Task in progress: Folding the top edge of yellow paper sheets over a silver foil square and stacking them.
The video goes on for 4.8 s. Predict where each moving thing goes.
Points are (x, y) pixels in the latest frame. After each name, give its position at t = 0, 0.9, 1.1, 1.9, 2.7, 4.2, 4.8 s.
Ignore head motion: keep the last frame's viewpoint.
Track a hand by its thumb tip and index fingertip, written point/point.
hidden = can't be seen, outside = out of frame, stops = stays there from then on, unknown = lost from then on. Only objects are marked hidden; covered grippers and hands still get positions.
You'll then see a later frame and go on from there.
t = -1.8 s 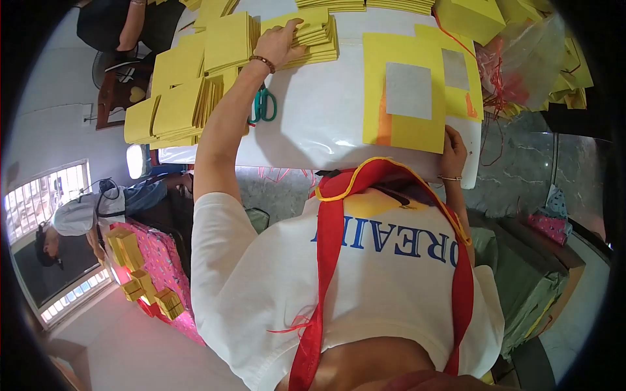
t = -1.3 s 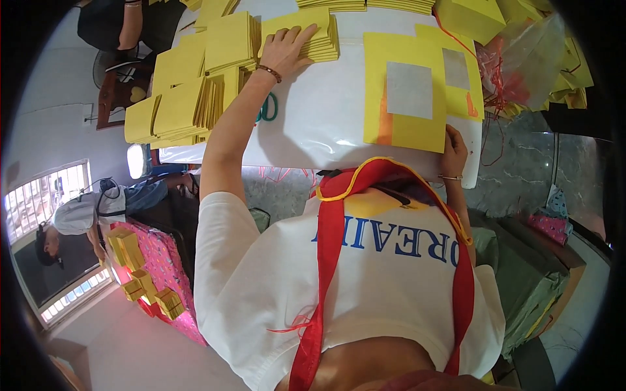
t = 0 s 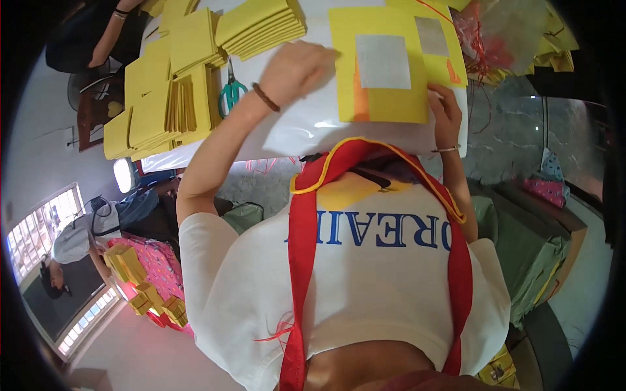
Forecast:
left hand: (324, 71)/(331, 52) (358, 105)/(357, 101) (355, 102)/(354, 101) (354, 86)/(356, 90) (347, 81)/(355, 84) (351, 77)/(331, 45) (388, 82)/(396, 53)
right hand: (434, 98)/(433, 88) (432, 88)/(416, 91) (432, 87)/(417, 91) (415, 98)/(416, 85) (415, 100)/(415, 87) (411, 84)/(413, 68) (410, 84)/(412, 68)

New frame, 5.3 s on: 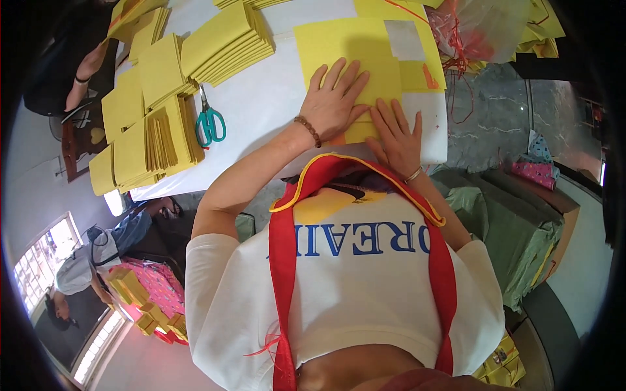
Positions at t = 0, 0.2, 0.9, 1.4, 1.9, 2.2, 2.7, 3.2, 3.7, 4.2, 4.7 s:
stack of folded yellow papers: (228, 46) (228, 46) (228, 46) (228, 46) (219, 48) (220, 49) (224, 44) (222, 49) (221, 39) (244, 40) (219, 19)
yellow paper sheet with silver foil square: (349, 73) (350, 71) (226, 20) (225, 24) (224, 32) hidden hidden hidden hidden hidden hidden
left hand: (363, 107)/(365, 76) (359, 116)/(365, 85) (226, 44)/(229, 16) (216, 40)/(221, 22) (234, 49)/(231, 37) (220, 59)/(200, 56) (220, 57)/(210, 62) (223, 53)/(228, 57) (225, 57)/(201, 51) (261, 75)/(203, 53) (167, 71)/(143, 61)
right hand: (368, 138)/(372, 110) (368, 135)/(373, 107) (426, 98)/(420, 88) (391, 65)/(384, 54) (250, 14)/(259, 12) (248, 39)/(252, 23) (246, 40)/(251, 22) (253, 37)/(257, 23) (256, 24)/(253, 1) (300, 44)/outside (277, 16)/(263, 10)

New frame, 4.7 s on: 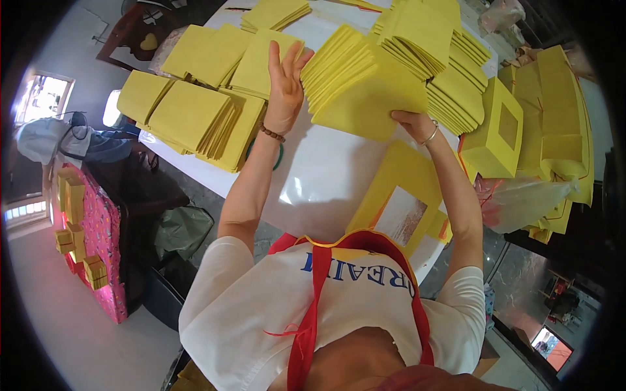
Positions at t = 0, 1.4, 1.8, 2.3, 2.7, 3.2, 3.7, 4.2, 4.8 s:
stack of folded yellow papers: (362, 86) (338, 96) (346, 100) (450, 151) (493, 167) (517, 169) (506, 139) (533, 90) (482, 36)
left hand: (301, 94)/(273, 45) (338, 117)/(316, 77) (319, 101)/(324, 85) (399, 159)/(391, 112) (461, 154)/(440, 113) (498, 161)/(474, 111) (492, 139)/(472, 94) (521, 98)/(493, 55) (361, 172)/(359, 148)
right hand: (390, 115)/(384, 98) (353, 111)/(363, 71) (402, 135)/(390, 109) (447, 182)/(452, 154) (477, 188)/(481, 166) (501, 182)/(503, 163) (502, 174)/(499, 158) (529, 111)/(526, 101) (485, 38)/(476, 38)

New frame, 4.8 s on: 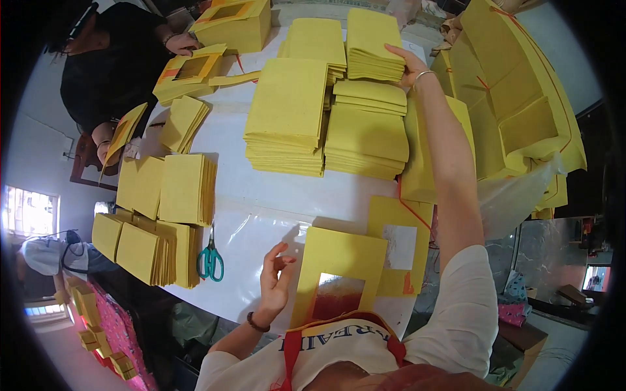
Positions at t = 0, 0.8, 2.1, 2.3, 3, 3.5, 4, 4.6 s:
stack of yellow sheets with silver foil squares: (339, 282) (340, 280) (338, 279) (342, 271) (340, 279) (338, 293) (337, 297) (336, 298)
yellow paper sheet with silver foil square: (339, 281) (340, 279) (338, 279) (342, 270) (340, 278) (338, 292) (338, 297) (338, 298)
left hand: (290, 267)/(280, 245) (299, 261)/(305, 252) (290, 265)/(304, 248) unknown
right hand: (385, 43)/(378, 49) (372, 54)/(368, 60) (402, 281)/(398, 266) (392, 281)/(383, 264) (366, 285)/(375, 264) (376, 309)/(381, 298) (375, 313)/(366, 307) (389, 322)/(379, 298)

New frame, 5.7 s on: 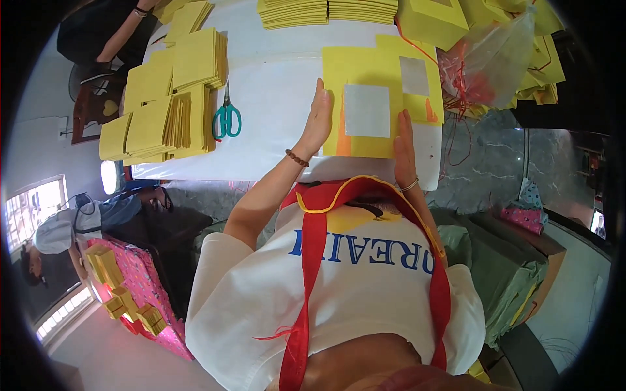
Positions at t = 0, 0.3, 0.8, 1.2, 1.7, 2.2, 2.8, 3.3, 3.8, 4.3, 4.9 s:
yellow paper sheet with silver foil square: (363, 103) (364, 102) (365, 101) (363, 104) (364, 106) (364, 107) (365, 106) (364, 105) (363, 105) (365, 102) (366, 130)
left hand: (326, 92)/(319, 80) (312, 80)/(316, 74) (315, 38)/(335, 44) (303, 93)/(313, 83) (336, 132)/(333, 110) (335, 154)/(341, 144) (336, 153)/(340, 146) (333, 136)/(333, 134) (332, 132)/(332, 132) (327, 131)/(346, 111) (334, 153)/(349, 141)
right hand: (397, 138)/(402, 113) (405, 131)/(405, 109) (415, 109)/(402, 94) (413, 113)/(404, 96) (405, 136)/(401, 116) (387, 145)/(384, 138) (382, 155)/(383, 135) (392, 152)/(388, 128) (391, 151)/(388, 127) (391, 141)/(391, 126) (392, 155)/(393, 129)

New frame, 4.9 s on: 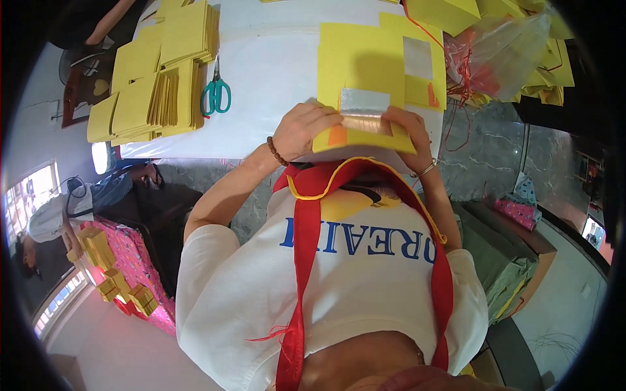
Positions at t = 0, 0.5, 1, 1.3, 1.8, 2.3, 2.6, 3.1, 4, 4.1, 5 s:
yellow paper sheet with silver foil square: (363, 109) (365, 82) (363, 70) (362, 69) (363, 66) (362, 70) (362, 70) (363, 69) (277, 54) (275, 53) (272, 52)
left hand: (328, 133)/(344, 120) (338, 86)/(333, 88) (330, 81)/(328, 82) (327, 78)/(322, 80) (322, 67)/(314, 57) (370, 98)/(372, 70) (370, 99)/(372, 70) (365, 109)/(377, 85) (291, 74)/(284, 52) (288, 73)/(281, 50) (290, 59)/(291, 53)
right hand: (389, 138)/(392, 111) (391, 104)/(413, 75) (393, 97)/(396, 80) (393, 95)/(398, 80) (392, 93)/(397, 78) (391, 95)/(397, 80) (368, 125)/(379, 97) (400, 118)/(400, 95) (398, 117)/(395, 101) (396, 114)/(393, 98) (389, 112)/(388, 101)

